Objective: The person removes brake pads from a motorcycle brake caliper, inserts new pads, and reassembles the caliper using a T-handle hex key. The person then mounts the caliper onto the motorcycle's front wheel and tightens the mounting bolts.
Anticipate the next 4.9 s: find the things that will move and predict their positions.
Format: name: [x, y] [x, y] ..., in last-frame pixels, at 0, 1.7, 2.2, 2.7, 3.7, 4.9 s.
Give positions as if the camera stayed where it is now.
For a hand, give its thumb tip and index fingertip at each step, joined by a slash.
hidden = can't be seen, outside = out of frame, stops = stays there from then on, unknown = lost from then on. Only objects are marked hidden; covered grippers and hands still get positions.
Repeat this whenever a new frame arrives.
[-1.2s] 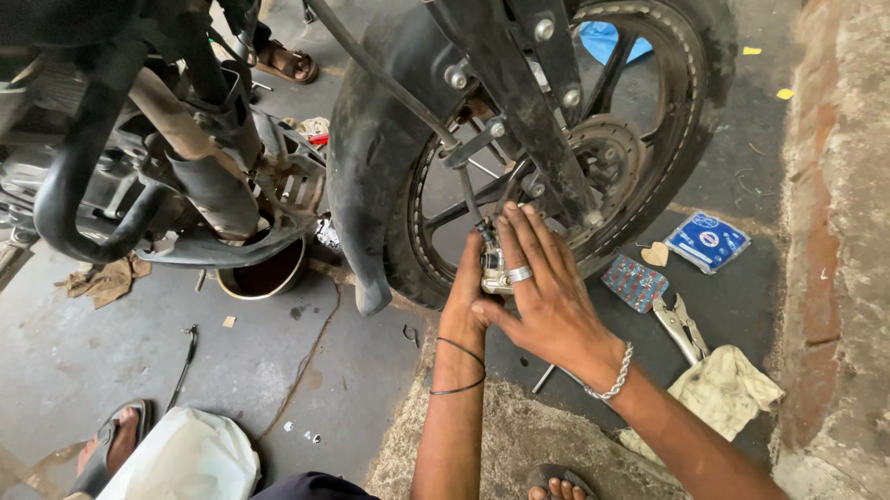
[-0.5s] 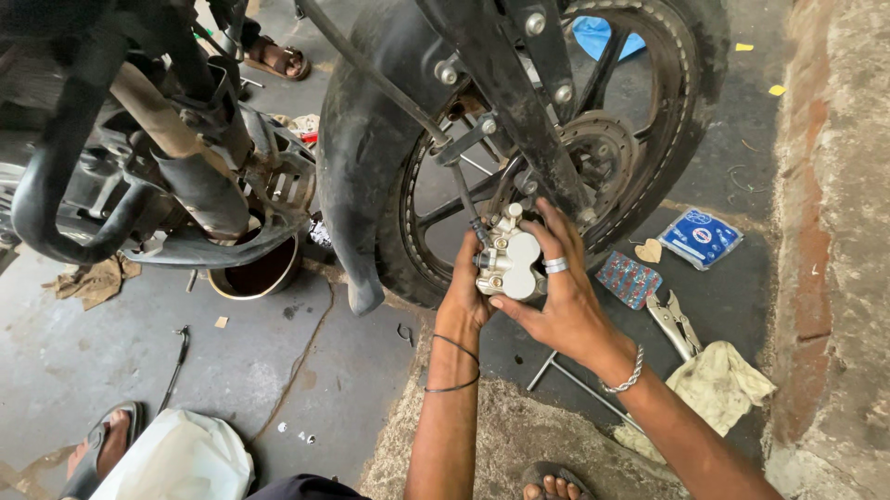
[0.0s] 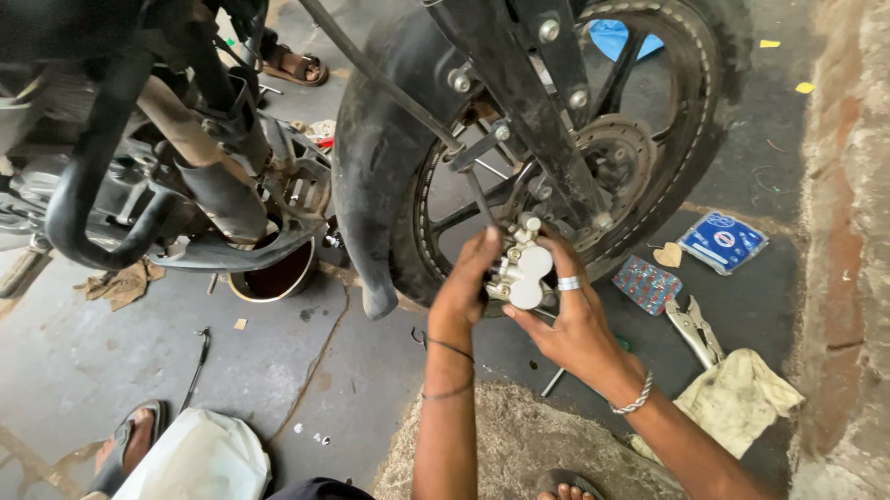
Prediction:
L-shaped hex key: hidden outside [782, 157] [546, 246] [524, 225] hidden
left hand: [486, 221]/[518, 225] [496, 217]/[529, 221] [488, 218]/[526, 224] [500, 221]/[531, 227] [506, 224]/[532, 227] [516, 237]/[517, 217]
right hand: [509, 309]/[542, 237] outside [785, 132]/[799, 82] [548, 259]/[540, 238] [575, 244]/[522, 237] [502, 269]/[474, 252]

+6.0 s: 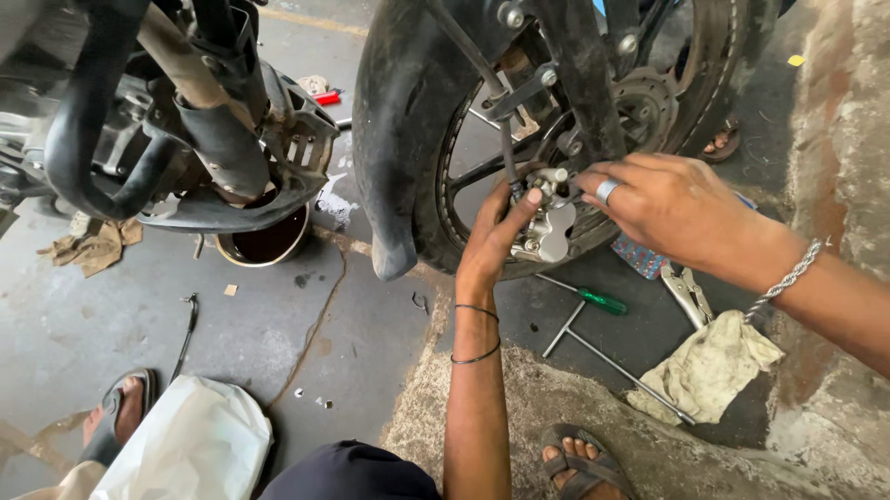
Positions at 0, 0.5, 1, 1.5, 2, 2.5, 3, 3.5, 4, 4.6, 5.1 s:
silver brake caliper: [547, 218] [547, 217] [541, 212] [544, 213] [531, 200] [533, 194] [532, 195] [537, 193] [532, 194] [549, 221] [544, 220]
L-shaped hex key: [573, 197] [571, 216] [554, 245] [514, 170] [518, 162] [534, 174] [555, 182] [560, 190] [566, 201] [628, 325] [631, 330]
left hand: [537, 194]/[539, 169] [539, 198]/[540, 169] [535, 190]/[521, 175] [544, 212]/[521, 175] [568, 208]/[520, 177] [569, 203]/[517, 170] [570, 198]/[507, 160] [554, 192]/[505, 166] [540, 191]/[507, 169] [521, 188]/[531, 170] [508, 190]/[530, 194]
right hand: [595, 205]/[587, 180] [571, 229]/[580, 230] [601, 240]/[569, 209] [548, 185]/[569, 195] [540, 186]/[510, 128] [570, 187]/[550, 148] [589, 202]/[580, 194] [571, 230]/[568, 252] [593, 213]/[585, 219] [618, 344]/[627, 325] [624, 369]/[629, 358]

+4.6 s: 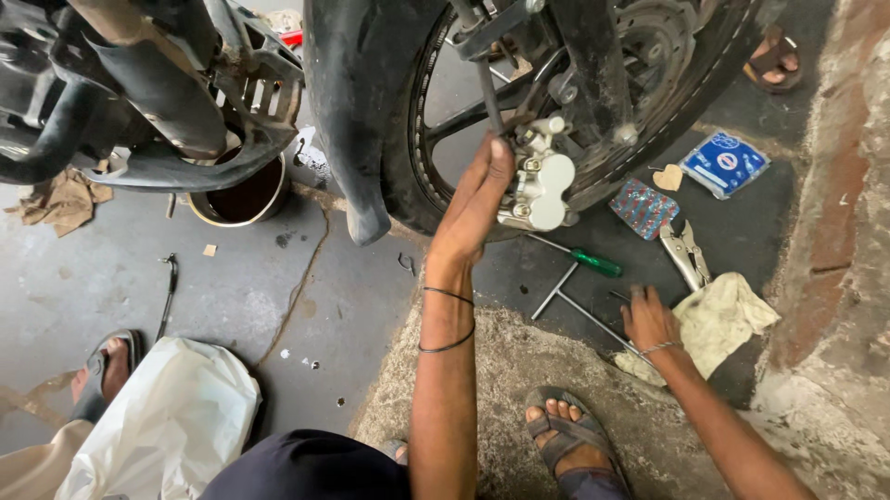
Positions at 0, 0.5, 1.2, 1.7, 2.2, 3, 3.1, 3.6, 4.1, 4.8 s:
silver brake caliper: [538, 181] [535, 177] [543, 169] [540, 168] [542, 167] [535, 191] [541, 190] [545, 179] [533, 154] [530, 145]
L-shaped hex key: [619, 294] [621, 300] [621, 300] [621, 300] [621, 300] [612, 298] [610, 298] [612, 298] [679, 221] [562, 156]
T-handle socket wrench: [605, 328] [611, 321] [691, 218] [664, 208] [701, 202] [596, 343] stops
left hand: [506, 143]/[521, 121] [496, 144]/[521, 148] [499, 142]/[522, 145] [497, 141]/[522, 146] [495, 142]/[517, 144] [509, 147]/[536, 147] [508, 147]/[539, 144] [532, 165]/[522, 137] [559, 168]/[507, 121] [558, 167]/[499, 113]
right hand: [610, 307]/[620, 286] [614, 331]/[620, 319] [710, 273]/[692, 246] [700, 261]/[688, 236] [721, 260]/[701, 249] [611, 304]/[609, 290] [610, 295]/[608, 277] [613, 293]/[616, 278] [705, 226]/[702, 216] [622, 166]/[587, 151]

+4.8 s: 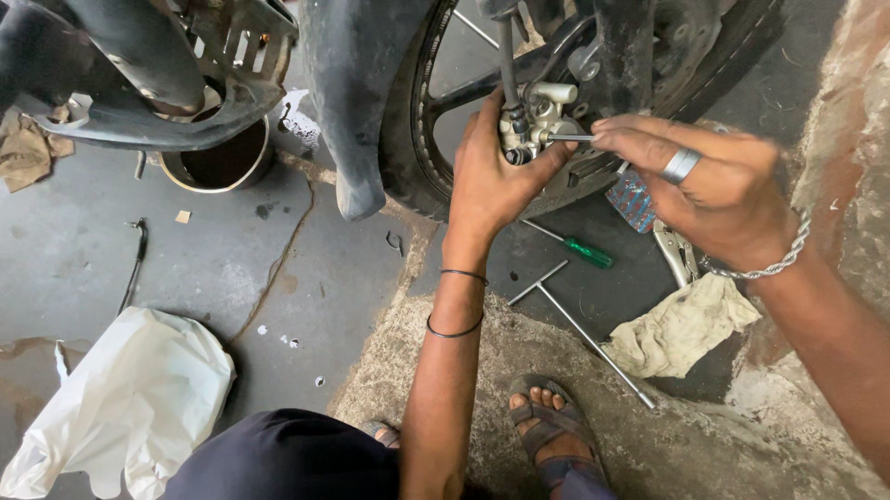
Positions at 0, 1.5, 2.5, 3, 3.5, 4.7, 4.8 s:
L-shaped hex key: [577, 137] [590, 142] [586, 145] [598, 148] [583, 148] [580, 150] [577, 154]
left hand: [567, 150]/[509, 88] [565, 137]/[495, 81] stops
right hand: [642, 153]/[608, 134] [637, 120]/[620, 140] [613, 194]/[625, 140] [640, 120]/[633, 159] [604, 166]/[604, 198] [605, 170]/[633, 164] [601, 177]/[607, 209]

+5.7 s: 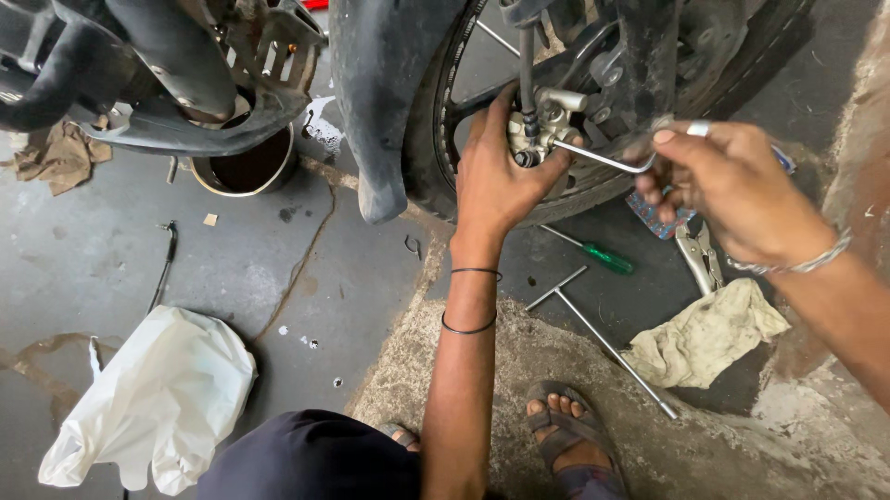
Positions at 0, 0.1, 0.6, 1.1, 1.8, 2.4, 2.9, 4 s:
right hand: [642, 144]/[636, 146] [647, 160]/[660, 136] [636, 172]/[624, 183] [637, 175]/[654, 163] [621, 170]/[651, 157] [616, 227]/[629, 160] [654, 144]/[646, 141] [648, 145]/[651, 166]

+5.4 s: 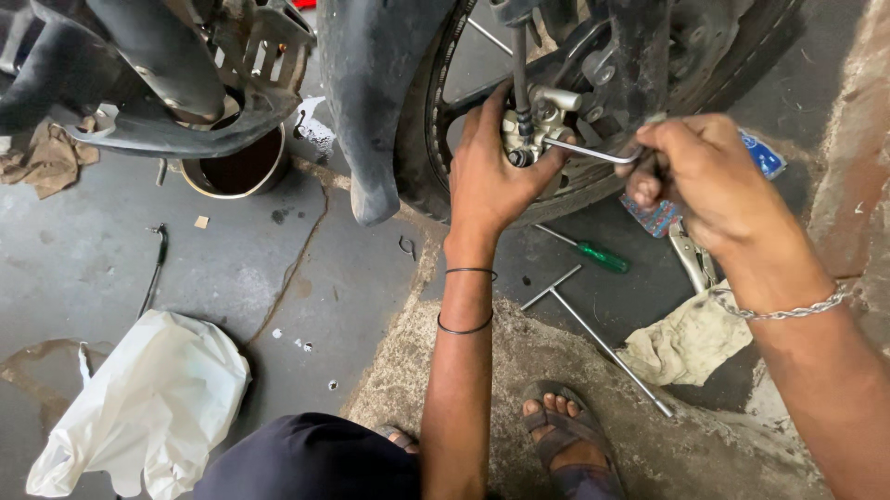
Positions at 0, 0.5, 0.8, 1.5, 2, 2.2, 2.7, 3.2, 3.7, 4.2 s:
right hand: [639, 124]/[623, 152] [614, 164]/[623, 195] [598, 201]/[614, 154] [629, 154]/[650, 152] [603, 199]/[623, 144] [613, 202]/[620, 151] [627, 155]/[648, 144] [604, 194]/[617, 150] [630, 143]/[631, 159] [612, 166]/[643, 143]

